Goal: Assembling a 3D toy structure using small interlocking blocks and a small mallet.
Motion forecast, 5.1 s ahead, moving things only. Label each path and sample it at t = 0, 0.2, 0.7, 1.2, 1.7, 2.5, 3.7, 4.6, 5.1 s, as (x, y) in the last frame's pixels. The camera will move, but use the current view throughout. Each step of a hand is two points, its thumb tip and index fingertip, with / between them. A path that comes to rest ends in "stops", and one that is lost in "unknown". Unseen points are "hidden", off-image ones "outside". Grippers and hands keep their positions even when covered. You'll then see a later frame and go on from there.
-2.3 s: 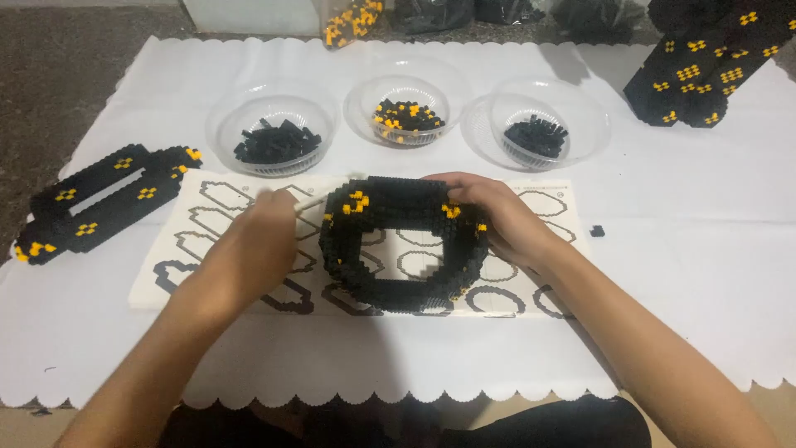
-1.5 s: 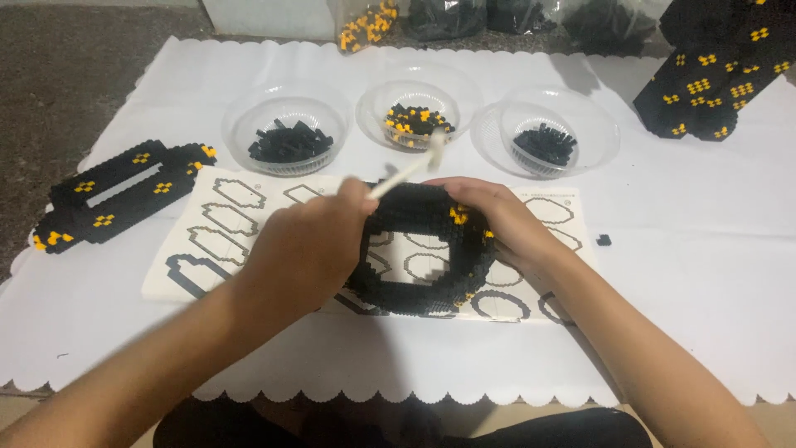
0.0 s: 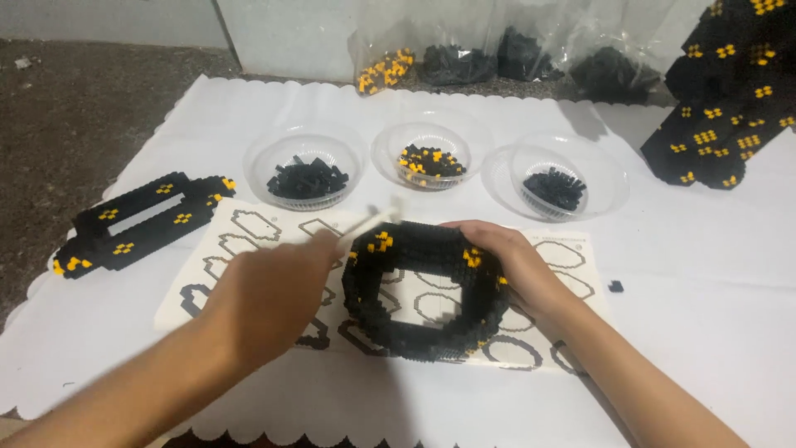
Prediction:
black and yellow block ring: (424, 290) (424, 291) (424, 289) (424, 289) (428, 306) (419, 294) (426, 303) stops
small white mallet: (364, 228) (359, 235) (340, 213) (331, 240) (336, 225) (385, 198) (385, 231) (352, 217) (341, 239)
left hand: (310, 266)/(313, 269) (322, 276)/(307, 275) (306, 251)/(290, 264) (295, 266)/(281, 288) (293, 249)/(306, 273) (347, 205)/(345, 215) (317, 280)/(314, 272) (315, 246)/(307, 287) (299, 262)/(299, 294)
right hand: (466, 225)/(442, 225) (463, 229)/(437, 230) (462, 232)/(437, 230) (469, 240)/(442, 235) (457, 247)/(440, 240) (460, 258)/(464, 237) (455, 245)/(442, 219) (458, 246)/(443, 221) (462, 247)/(448, 222)

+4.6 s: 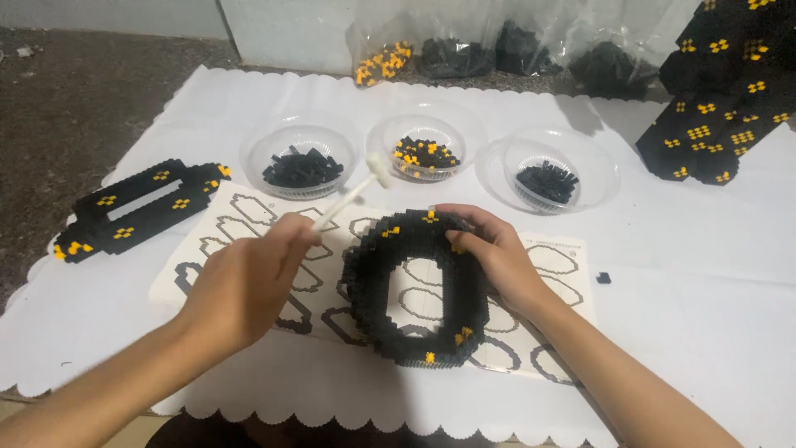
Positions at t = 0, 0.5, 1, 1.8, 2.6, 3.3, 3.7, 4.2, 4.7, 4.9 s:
black and yellow block ring: (415, 287) (416, 287) (429, 299) (426, 282) (411, 315) (414, 312) (414, 315) (418, 316) (418, 314) (422, 307)
small white mallet: (342, 203) (331, 224) (381, 177) (382, 171) (403, 192) (396, 218) (391, 228) (375, 248) (374, 243) (371, 238)
left hand: (305, 229)/(298, 270) (290, 245)/(291, 277) (398, 222)/(372, 227) (400, 218)/(374, 208) (372, 211)/(352, 233) (363, 260)/(351, 267) (371, 257)/(341, 259) (356, 267)/(323, 270) (349, 269)/(318, 272) (348, 259)/(313, 274)
right hand: (447, 234)/(433, 209) (451, 234)/(439, 211) (462, 227)/(461, 220) (468, 218)/(458, 223) (427, 238)/(411, 240) (434, 237)/(420, 237) (432, 247)/(414, 234) (448, 249)/(416, 236) (439, 260)/(417, 239) (450, 258)/(426, 237)

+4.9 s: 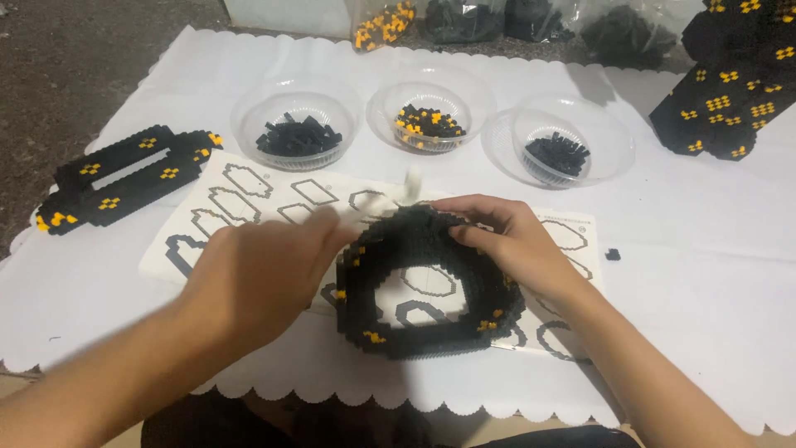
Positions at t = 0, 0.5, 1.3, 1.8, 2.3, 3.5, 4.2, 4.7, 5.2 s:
black and yellow block ring: (427, 283) (437, 262) (441, 266) (441, 257) (433, 252) (438, 257) (459, 220) (516, 155) (480, 135)
small white mallet: (373, 209) (381, 199) (365, 206) (359, 183) (360, 197) (318, 206) (304, 233) stops
left hand: (350, 232)/(312, 247) (359, 218)/(325, 231) (349, 229)/(309, 242) (330, 202)/(310, 224) (298, 224)/(295, 235) (296, 221)/(301, 229) (387, 133)/(414, 145) (461, 183)/(447, 120) (449, 187)/(423, 107)
right hand: (457, 231)/(432, 209) (483, 221)/(457, 194) (469, 226)/(454, 210) (474, 217)/(468, 207) (474, 215)/(471, 203) (465, 197)/(466, 201) (496, 171)/(474, 196) (496, 182)/(474, 228) (524, 158)/(467, 173)

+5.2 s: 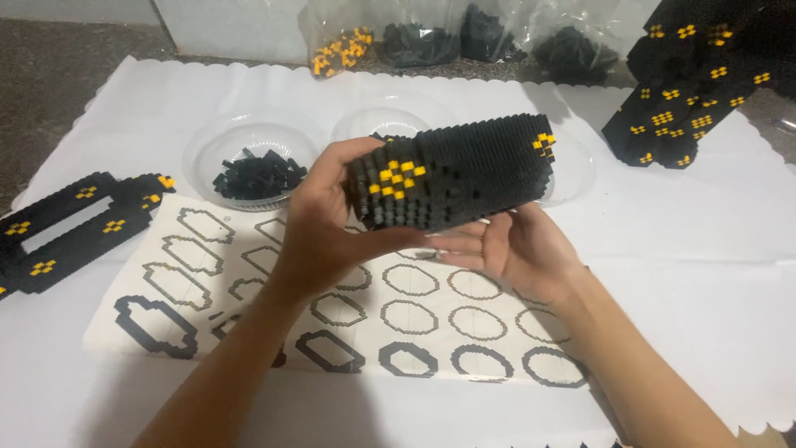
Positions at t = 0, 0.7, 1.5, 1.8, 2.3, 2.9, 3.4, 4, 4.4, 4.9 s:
black and yellow block ring: (450, 174) (494, 219) (485, 263) (482, 268) (446, 224) (454, 245) (448, 247) (447, 248) (447, 248) (461, 239)
left hand: (424, 237)/(390, 156) (481, 284)/(466, 210) (490, 296)/(482, 228) (488, 301)/(482, 236) (463, 270)/(454, 220) (459, 265)/(457, 234) (453, 265)/(460, 253) (424, 249)/(436, 228) (446, 255)/(455, 240) (461, 276)/(465, 235)
right hand: (494, 190)/(438, 206) (439, 230)/(448, 166) (439, 294)/(443, 289) (446, 319)/(451, 334) (495, 329)/(490, 323) (470, 273)/(474, 238) (473, 275)/(474, 244) (457, 294)/(463, 228) (457, 291)/(455, 232) (473, 266)/(465, 240)

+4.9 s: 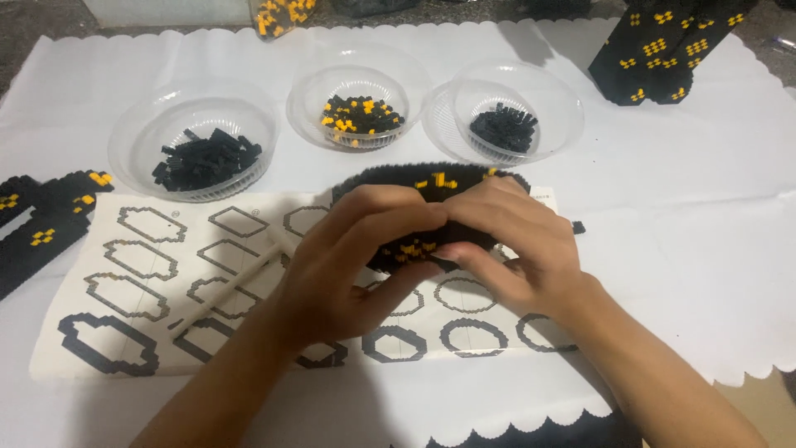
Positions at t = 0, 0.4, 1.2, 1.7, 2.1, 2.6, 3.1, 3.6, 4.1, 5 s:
black and yellow block ring: (430, 218) (423, 221) (438, 207) (426, 197) (429, 201) (425, 190) (421, 194) (435, 200) (444, 225) (431, 213)
left hand: (434, 263)/(432, 215) (408, 234)/(402, 193) (423, 252)/(424, 174) (385, 238)/(394, 162) (416, 227)/(411, 183) (388, 218)/(386, 179) (416, 229)/(418, 185) (393, 232)/(394, 194) (386, 259)/(397, 185) (381, 249)/(387, 201)
right hand: (448, 248)/(438, 217) (458, 233)/(448, 195) (441, 228)/(441, 185) (452, 238)/(453, 178) (445, 253)/(446, 160) (457, 242)/(459, 175) (456, 230)/(462, 187) (475, 259)/(473, 160) (443, 276)/(449, 210) (463, 288)/(466, 190)

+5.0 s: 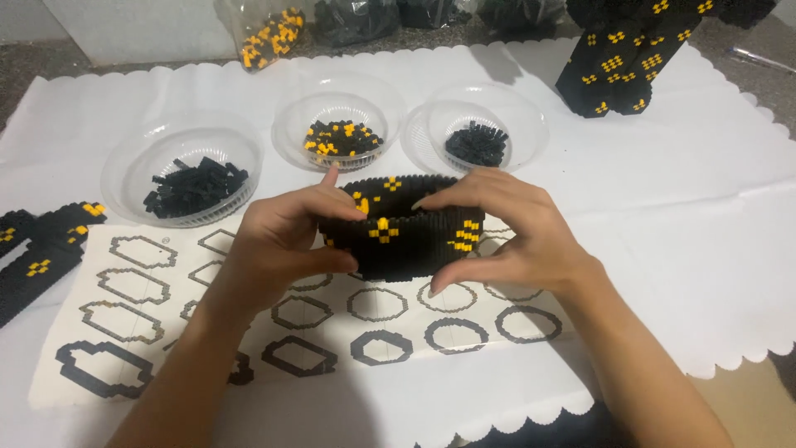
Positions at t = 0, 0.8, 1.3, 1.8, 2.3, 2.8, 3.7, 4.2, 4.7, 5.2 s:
black and yellow block ring: (400, 229) (387, 227) (400, 227) (405, 229) (401, 231) (410, 221) (416, 217) (407, 231) stops
small white mallet: (203, 308) (203, 308) (203, 308) (203, 308) (203, 308) (203, 308) (203, 308) (296, 306) (361, 304) (362, 305)
left hand: (356, 265)/(358, 220) (398, 263)/(396, 229) (405, 264)/(387, 213) (400, 273)/(404, 225) (399, 264)/(386, 225) (398, 258)/(388, 221) (390, 263)/(390, 230) (239, 305)/(239, 288) (320, 355)/(350, 301) (311, 368)/(345, 297)
right hand: (433, 297)/(430, 206) (409, 291)/(414, 220) (420, 288)/(426, 210) (423, 296)/(426, 214) (415, 296)/(418, 217) (409, 288)/(424, 211) (397, 286)/(414, 224) (381, 328)/(396, 276) (380, 312)/(372, 277) (382, 309)/(387, 290)

